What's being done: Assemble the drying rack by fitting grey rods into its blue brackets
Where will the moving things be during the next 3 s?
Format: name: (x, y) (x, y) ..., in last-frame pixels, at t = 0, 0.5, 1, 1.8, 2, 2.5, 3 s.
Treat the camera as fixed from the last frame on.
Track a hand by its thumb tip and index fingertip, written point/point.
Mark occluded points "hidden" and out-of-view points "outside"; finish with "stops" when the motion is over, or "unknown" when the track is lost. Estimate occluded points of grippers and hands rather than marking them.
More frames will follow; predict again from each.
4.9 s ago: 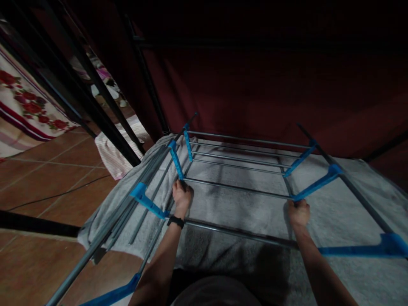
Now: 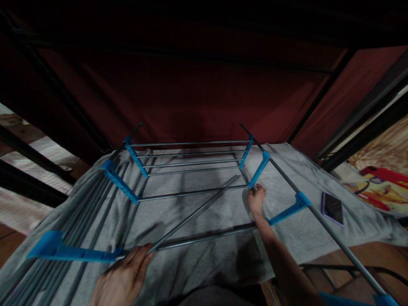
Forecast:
grey metal rod: (190, 218) (194, 218) (194, 209) (191, 202) (191, 202) (190, 197) (197, 194)
left hand: (146, 256)/(151, 247) (153, 250)/(156, 242) (151, 233)/(156, 225) (150, 223)/(157, 214) (150, 221)/(157, 212) (151, 213)/(157, 205) (160, 206)/(165, 201)
right hand: (251, 192)/(254, 188) (239, 190)/(240, 191) (238, 188)/(239, 188) (239, 184)/(240, 184) (240, 184)/(240, 184) (240, 186)/(241, 186) (252, 187)/(257, 180)

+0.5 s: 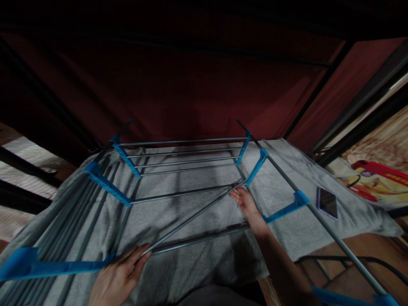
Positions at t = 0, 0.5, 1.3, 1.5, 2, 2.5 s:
grey metal rod: (190, 219) (190, 210) (186, 203) (187, 203) (186, 198) (193, 194)
left hand: (147, 256)/(151, 246) (145, 238)/(151, 228) (144, 227)/(152, 217) (144, 225)/(151, 215) (145, 216)/(151, 208) (154, 209)/(159, 202)
right hand: (237, 189)/(238, 190) (236, 186)/(236, 187) (237, 183)/(238, 182) (237, 183)/(237, 182) (238, 185)/(238, 185) (250, 185)/(254, 178)

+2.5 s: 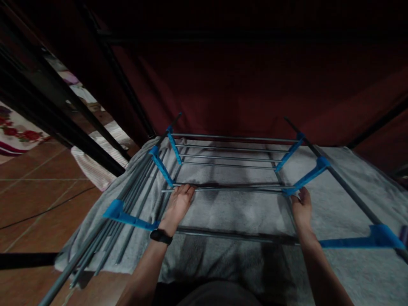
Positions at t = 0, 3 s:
right hand: (291, 195)/(297, 188) (275, 204)/(281, 194)

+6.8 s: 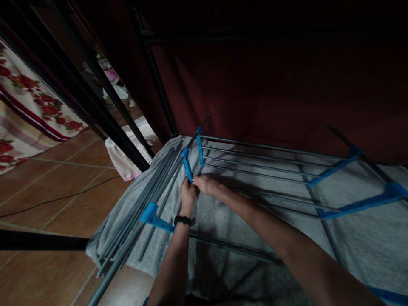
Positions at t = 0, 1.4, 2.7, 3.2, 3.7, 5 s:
grey metal rod: (258, 196) (246, 190) (247, 190) (247, 190) (244, 188) (240, 190)
drying rack frame with blue brackets: (254, 196) (246, 193) (244, 194) (244, 195) (243, 195) (240, 195)
left hand: (193, 184)/(194, 178) (193, 184)/(194, 178) (197, 186)/(195, 183) (195, 190)/(194, 189) (259, 205)/(265, 201) (264, 203)/(268, 200)
right hand: (193, 184)/(193, 183) (192, 184)/(194, 181) (290, 217)/(281, 206) (311, 228)/(303, 220) (326, 224)/(321, 213) (323, 224)/(319, 214)

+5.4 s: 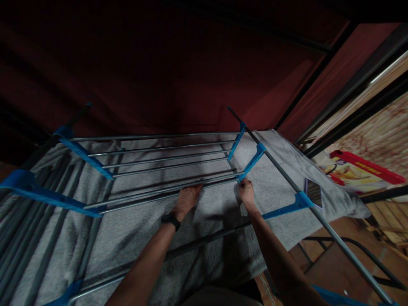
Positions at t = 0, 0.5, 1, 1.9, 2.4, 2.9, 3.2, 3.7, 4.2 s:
left hand: (199, 191)/(202, 186) (198, 192)/(203, 186) (198, 192)/(202, 187) (199, 192)/(202, 186) (199, 192)/(202, 187) (198, 192)/(202, 187) (199, 192)/(202, 187) (194, 197)/(197, 186) (192, 195)/(194, 191)

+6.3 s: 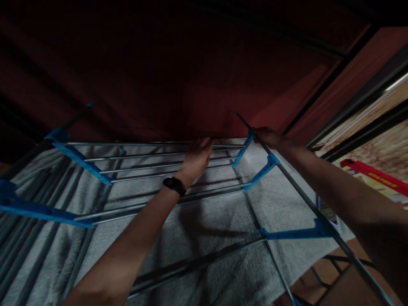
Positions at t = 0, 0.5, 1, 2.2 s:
left hand: (210, 152)/(215, 144) (223, 145)/(229, 145) (222, 142)/(229, 139) (222, 143)/(229, 138)
right hand: (251, 124)/(252, 132) (248, 126)/(246, 134) (245, 128)/(244, 135) (240, 132)/(242, 136)

